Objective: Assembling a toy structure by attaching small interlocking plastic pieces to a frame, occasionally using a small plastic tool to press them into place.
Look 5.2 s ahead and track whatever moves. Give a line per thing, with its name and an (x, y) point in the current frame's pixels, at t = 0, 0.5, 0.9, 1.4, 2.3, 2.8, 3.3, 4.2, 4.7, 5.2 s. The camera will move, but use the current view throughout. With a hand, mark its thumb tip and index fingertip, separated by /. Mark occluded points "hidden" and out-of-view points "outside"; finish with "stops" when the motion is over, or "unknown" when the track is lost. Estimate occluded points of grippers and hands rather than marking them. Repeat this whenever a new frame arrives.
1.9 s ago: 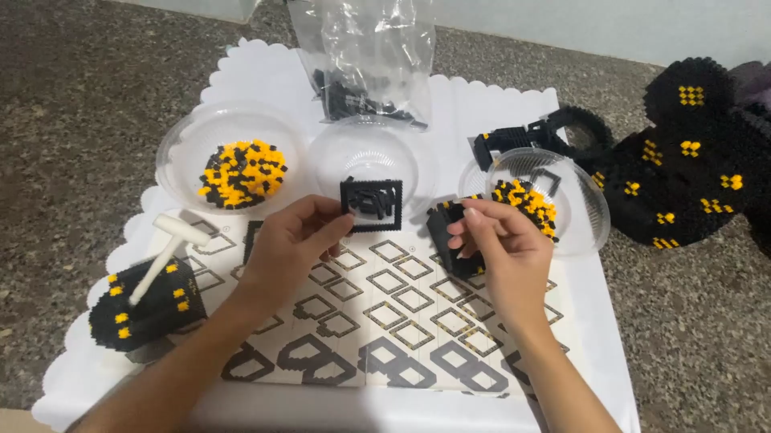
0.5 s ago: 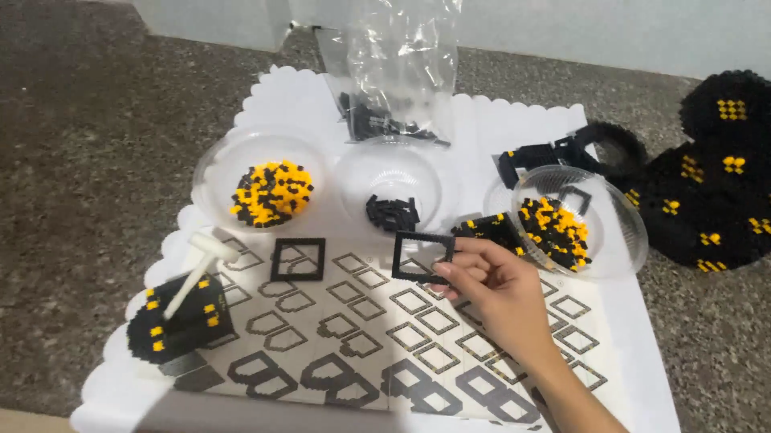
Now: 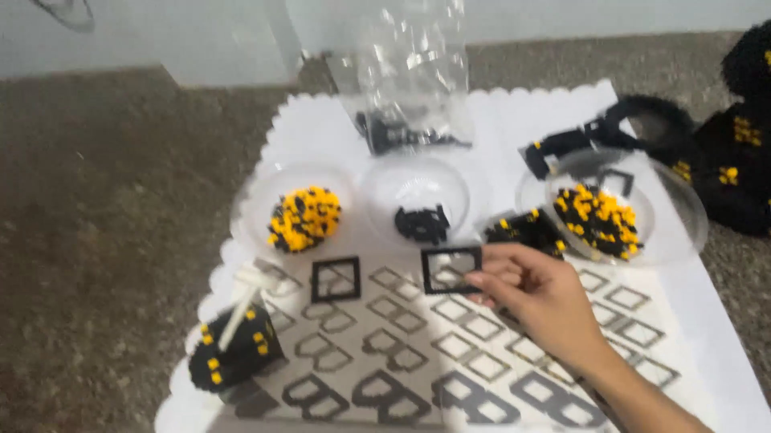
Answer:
black rectangular brick frame: (452, 271) (453, 278) (452, 270) (457, 274) (451, 277) (449, 278) (447, 279) (449, 279) (440, 284) (448, 282)
right hand: (478, 283)/(476, 255) (473, 287)/(469, 262) (477, 275)/(467, 265) (477, 279)/(468, 259) (472, 282)/(466, 264) (470, 284)/(464, 264) (471, 285)/(464, 268) (465, 284)/(461, 266) (467, 286)/(457, 273) (474, 286)/(466, 266)

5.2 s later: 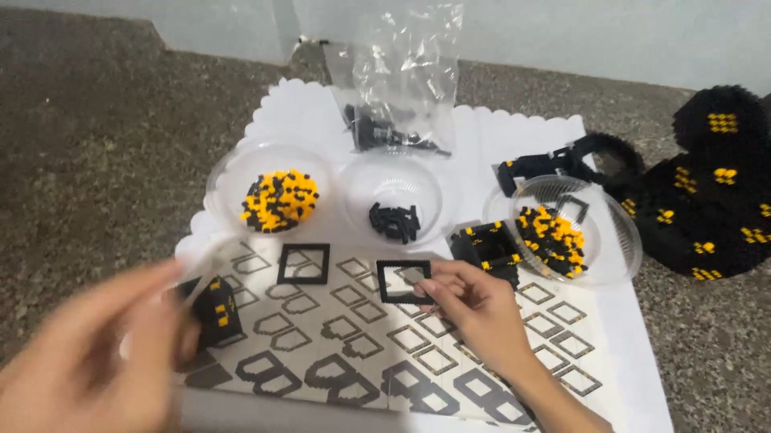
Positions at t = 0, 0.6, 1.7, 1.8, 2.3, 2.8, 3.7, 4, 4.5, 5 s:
black rectangular brick frame: (405, 281) (409, 278) (399, 297) stops
small white plastic mallet: (207, 267) (194, 250) (400, 259) (405, 267) (406, 282) (396, 304) hidden hidden (168, 254) (223, 269)
left hand: (176, 266)/(189, 254) (180, 274)/(186, 262) (378, 270)/(390, 255) (383, 276)/(394, 261) (387, 288)/(399, 283) (380, 315)/(397, 301) (347, 296)/(357, 285) (347, 291)/(360, 288) (176, 257)/(172, 247) (220, 284)/(218, 269)
right hand: (428, 288)/(424, 269) (433, 283)/(429, 269) (409, 325)/(416, 265) stops

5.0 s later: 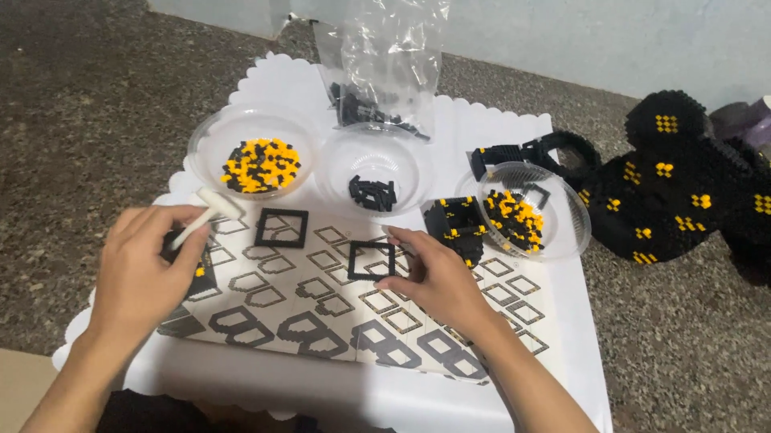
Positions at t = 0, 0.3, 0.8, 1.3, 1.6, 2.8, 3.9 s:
black rectangular brick frame: (372, 261) (373, 261) (374, 255) (397, 234) (399, 231) (346, 268) (373, 273)
black rectangular brick frame: (281, 229) (281, 229) (281, 229) (281, 229) (281, 229) (281, 229) (302, 243)
left hand: (200, 232)/(198, 219) (206, 243)/(194, 228) (259, 283)/(253, 256) (388, 222)/(393, 211) (377, 223)/(382, 210) (335, 248)/(339, 239) (314, 249)/(326, 217)
right hand: (378, 285)/(386, 230) (379, 284)/(389, 232) (380, 279)/(386, 231) (422, 241)/(435, 189) (442, 223)/(440, 202) (469, 205)/(465, 196) (400, 266)/(382, 265)

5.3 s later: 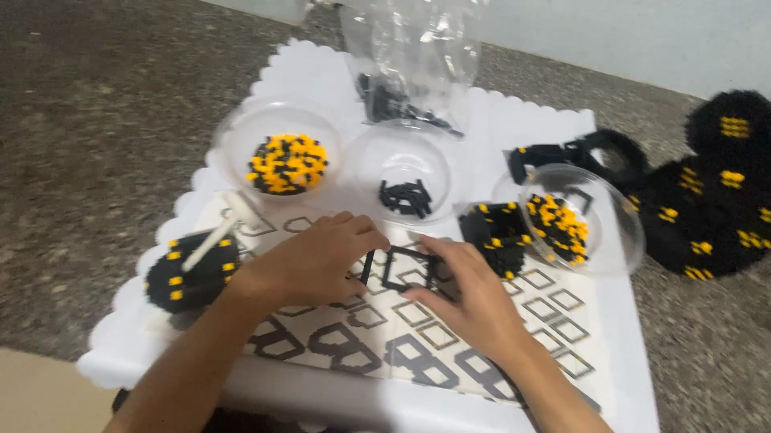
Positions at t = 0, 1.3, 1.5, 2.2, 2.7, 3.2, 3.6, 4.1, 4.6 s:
black rectangular brick frame: (355, 267) (338, 255) stops
small black brick piece: hidden hidden hidden hidden hidden hidden hidden (416, 188) (401, 156)
left hand: (363, 292)/(387, 248) (418, 287)/(431, 254) (415, 267)/(423, 246) (403, 211)/(396, 204) (396, 219)/(404, 211) (397, 215)/(403, 210) (405, 184)/(407, 181) (413, 182)/(417, 183) (402, 162)/(407, 151)
right hand: (408, 298)/(421, 239) (533, 231)/(533, 210) (534, 229)/(537, 212) (545, 228)/(539, 207) (539, 229)/(539, 209) stops

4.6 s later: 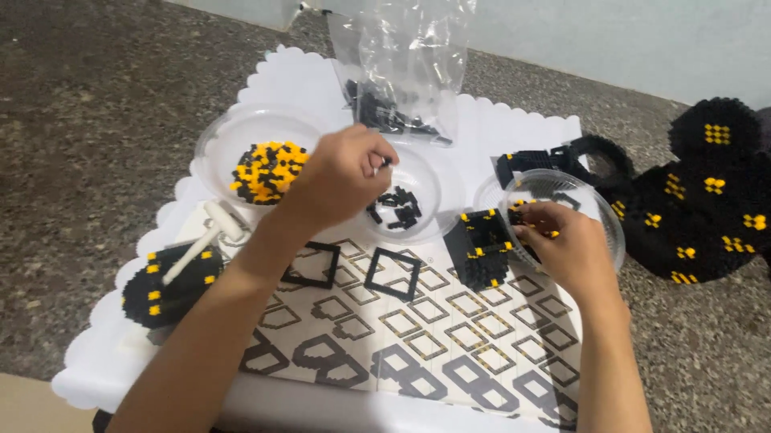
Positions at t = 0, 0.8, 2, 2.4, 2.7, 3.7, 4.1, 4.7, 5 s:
small black brick piece: (384, 162) (356, 153) (449, 233) (435, 283) (432, 276) (419, 238) (438, 238) hidden hidden
tiny yellow brick piece: hidden hidden (496, 217) (476, 219) (470, 220) (466, 220) (462, 230) hidden hidden
left hand: (386, 169)/(390, 158) (368, 153)/(358, 153) (458, 245)/(451, 229) (435, 290)/(429, 284) (421, 292)/(416, 286) (439, 244)/(429, 241) (437, 241)/(455, 211) (444, 245)/(465, 247) (443, 246)/(470, 243)
right hand: (520, 231)/(522, 211) (549, 231)/(545, 205) (503, 218)/(494, 208) (483, 223)/(474, 210) (477, 222)/(468, 211) (477, 225)/(466, 215) (466, 239)/(461, 225) (451, 249)/(444, 238) (454, 247)/(448, 238)

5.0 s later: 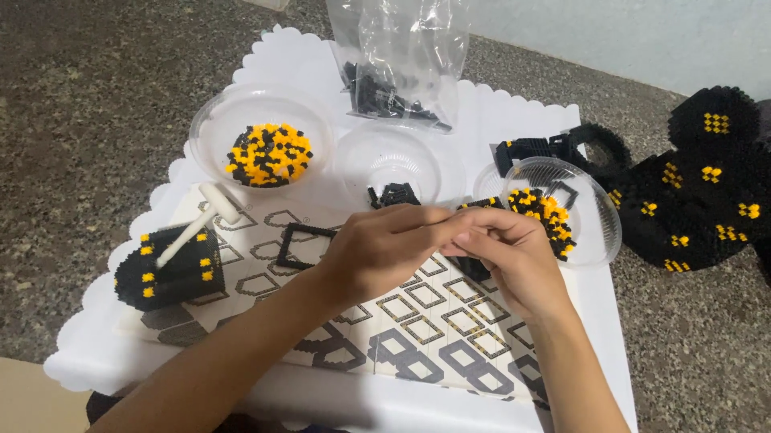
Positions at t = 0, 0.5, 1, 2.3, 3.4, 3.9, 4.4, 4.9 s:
tiny yellow brick piece: hidden hidden (438, 206) (445, 219) (443, 218) (443, 220) (444, 223) hidden
left hand: (441, 231)/(468, 228) (445, 228)/(464, 229) (430, 213)/(435, 205) (441, 221)/(446, 214) (437, 221)/(444, 212) (437, 221)/(442, 215) (438, 225)/(443, 221) (439, 226)/(442, 228)
right hand: (451, 234)/(445, 224) (460, 232)/(450, 223) (476, 226)/(463, 206) (466, 226)/(464, 210) (465, 227)/(464, 213) stops

